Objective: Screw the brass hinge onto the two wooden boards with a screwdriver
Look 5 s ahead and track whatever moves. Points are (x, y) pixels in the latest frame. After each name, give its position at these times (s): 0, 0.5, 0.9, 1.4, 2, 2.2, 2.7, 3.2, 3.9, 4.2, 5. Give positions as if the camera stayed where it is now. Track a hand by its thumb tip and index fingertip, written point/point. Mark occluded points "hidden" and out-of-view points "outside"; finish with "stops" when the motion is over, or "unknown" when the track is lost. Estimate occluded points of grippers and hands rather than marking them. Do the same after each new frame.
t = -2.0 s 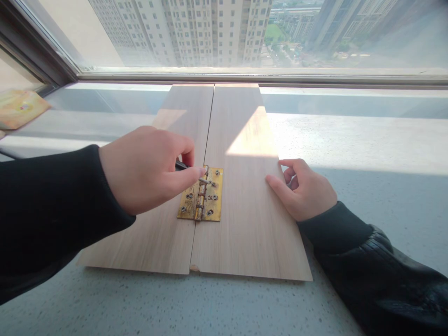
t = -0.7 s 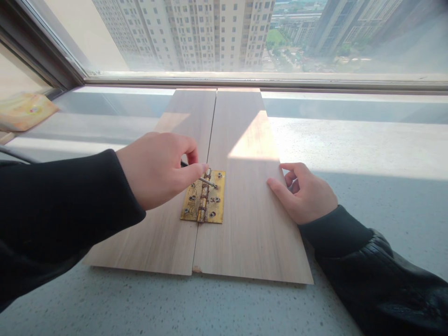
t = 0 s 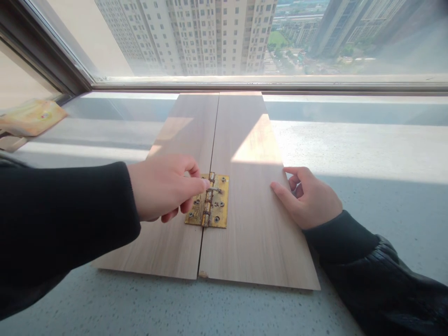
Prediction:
small black-handled screwdriver: (206, 189) (203, 182) (216, 190) (214, 186) (205, 178) (201, 176) (217, 189) (209, 183) (144, 182) (147, 184) (156, 188)
left hand: (211, 175)/(201, 189) (214, 182)/(203, 183) (210, 189)/(204, 187) (212, 174)/(201, 177) (210, 184)/(198, 188) (211, 178)/(199, 178) (205, 182)/(197, 186) (202, 176)/(193, 181) (153, 177)/(150, 180) (156, 177)/(153, 182) (161, 182)/(160, 189)
right hand: (275, 183)/(283, 175) (275, 183)/(283, 176) (275, 183)/(284, 177) (273, 185)/(282, 177) (273, 184)/(283, 178) (273, 185)/(283, 178) (274, 185)/(281, 174) (272, 185)/(279, 173) (268, 193)/(277, 164) (269, 191)/(277, 164) (215, 190)/(225, 163)

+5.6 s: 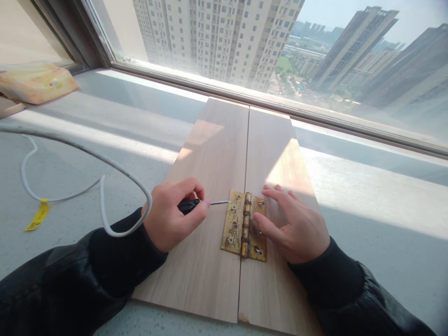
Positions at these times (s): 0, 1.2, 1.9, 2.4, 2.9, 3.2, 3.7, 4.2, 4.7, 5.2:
small black-handled screwdriver: (199, 204) (199, 206) (213, 205) (277, 227) (260, 203) (262, 206) (268, 208) (272, 212) (271, 214) (268, 214)
left hand: (206, 201)/(200, 206) (207, 201)/(201, 208) (214, 213)/(220, 204) (272, 229)/(281, 225) (272, 216)/(262, 212) (272, 217)/(253, 218) (277, 220)/(265, 211) (274, 224)/(276, 217) (278, 227)/(277, 209) (276, 225)/(274, 208)
right hand: (257, 213)/(263, 194) (267, 212)/(257, 211) (285, 197)/(291, 226) (275, 238)/(278, 201) (268, 218)/(260, 195) (271, 216)/(260, 197) (277, 213)/(267, 199) (287, 220)/(270, 204) (280, 220)/(270, 205) (276, 220)/(269, 206)

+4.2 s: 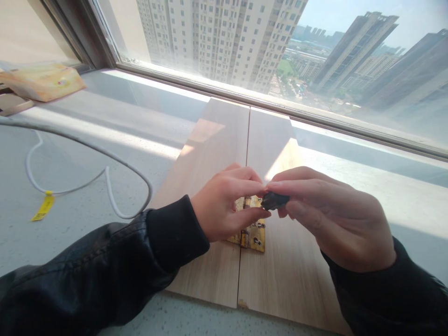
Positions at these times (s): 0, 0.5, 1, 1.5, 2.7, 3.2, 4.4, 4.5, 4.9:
small black-handled screwdriver: (272, 201) (271, 202) (268, 202) (263, 198) (277, 203) (275, 202) (298, 208) (301, 206) (305, 203)
left hand: (273, 213)/(276, 206) (277, 215)/(276, 199) (275, 213)/(274, 198) (266, 209)/(261, 200) (282, 215)/(283, 204) (270, 208)/(282, 208) (258, 205)/(256, 179) (291, 219)/(286, 194) (320, 223)/(302, 210)
right hand: (286, 207)/(269, 189) (279, 207)/(269, 192) (275, 207)/(269, 193) (269, 199)/(254, 188) (290, 206)/(277, 189) (277, 206)/(274, 186) (305, 211)/(295, 196) (307, 209)/(298, 195) (303, 205)/(301, 198)

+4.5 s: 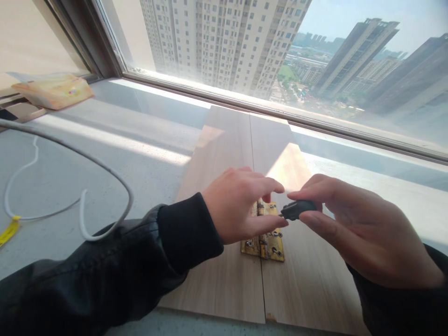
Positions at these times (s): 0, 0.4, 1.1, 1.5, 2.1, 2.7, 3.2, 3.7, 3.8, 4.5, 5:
small black-handled screwdriver: (293, 211) (297, 208) (298, 212) (294, 211) (292, 212) (299, 212) (188, 171) (199, 173) (197, 174) (185, 192) (193, 198)
left hand: (284, 223)/(281, 199) (311, 227)/(295, 215) (305, 226)/(290, 216) (308, 232)/(289, 213) (303, 229)/(286, 220) (305, 227)/(303, 224) (198, 169)/(197, 170) (207, 170)/(205, 171) (206, 170)/(204, 171) (190, 196)/(194, 186) (192, 200)/(198, 193)
right hand: (298, 213)/(290, 200) (294, 210)/(293, 203) (304, 218)/(296, 197) (300, 218)/(291, 205) (294, 221)/(296, 208) (307, 220)/(310, 206) (302, 193)/(308, 177) (299, 194)/(307, 180) (299, 195)/(306, 180) (309, 201)/(309, 198) (303, 208)/(314, 226)

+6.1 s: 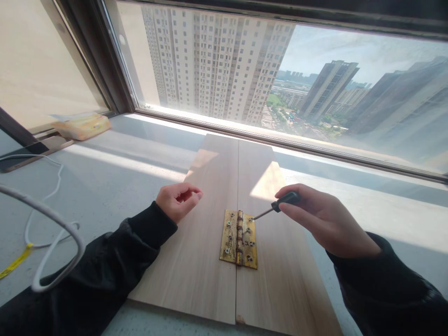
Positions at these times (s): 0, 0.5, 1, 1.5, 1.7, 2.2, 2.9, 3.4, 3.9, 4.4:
small black-handled screwdriver: (279, 204) (273, 205) (267, 205) (264, 207) (271, 207) (261, 210) (261, 210) (263, 207) (262, 209) (264, 211)
left hand: (206, 197)/(204, 197) (201, 199)/(198, 203) stops
right hand: (282, 207)/(276, 200) (273, 205)/(271, 202) (272, 209)/(261, 188) (270, 206)/(265, 198) (267, 206)/(275, 204) (268, 214)/(259, 204) (257, 212)/(267, 210) (259, 204)/(267, 203) (269, 215)/(261, 208) (265, 216)/(265, 209)

